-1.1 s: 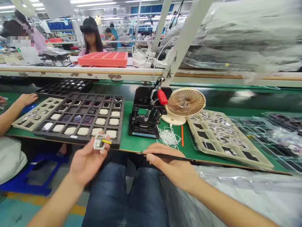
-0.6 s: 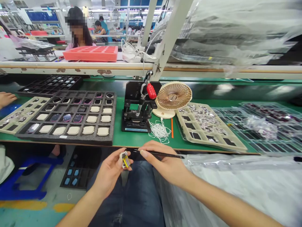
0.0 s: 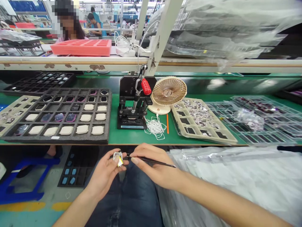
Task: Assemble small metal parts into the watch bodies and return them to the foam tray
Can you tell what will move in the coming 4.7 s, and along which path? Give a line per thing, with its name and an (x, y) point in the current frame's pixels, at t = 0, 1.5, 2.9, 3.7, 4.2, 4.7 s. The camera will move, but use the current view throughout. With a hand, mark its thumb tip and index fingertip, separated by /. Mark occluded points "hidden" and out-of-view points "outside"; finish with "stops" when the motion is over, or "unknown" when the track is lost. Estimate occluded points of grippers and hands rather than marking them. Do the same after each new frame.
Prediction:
white watch body with yellow-taped battery: (118, 159) (126, 170) (126, 174) (126, 177) (125, 178) (126, 201)
black tweezers: (152, 161) (129, 177) (153, 151) (152, 188) (153, 190) outside
left hand: (119, 156)/(120, 150) (123, 167)/(125, 158) (128, 171)/(129, 164) (130, 172)/(131, 168) (130, 172)/(131, 169) (129, 199)/(135, 179)
right hand: (135, 159)/(131, 158) (128, 174)/(127, 168) (143, 147)/(139, 159) (137, 185)/(129, 178) (137, 185)/(128, 178) (140, 223)/(128, 217)

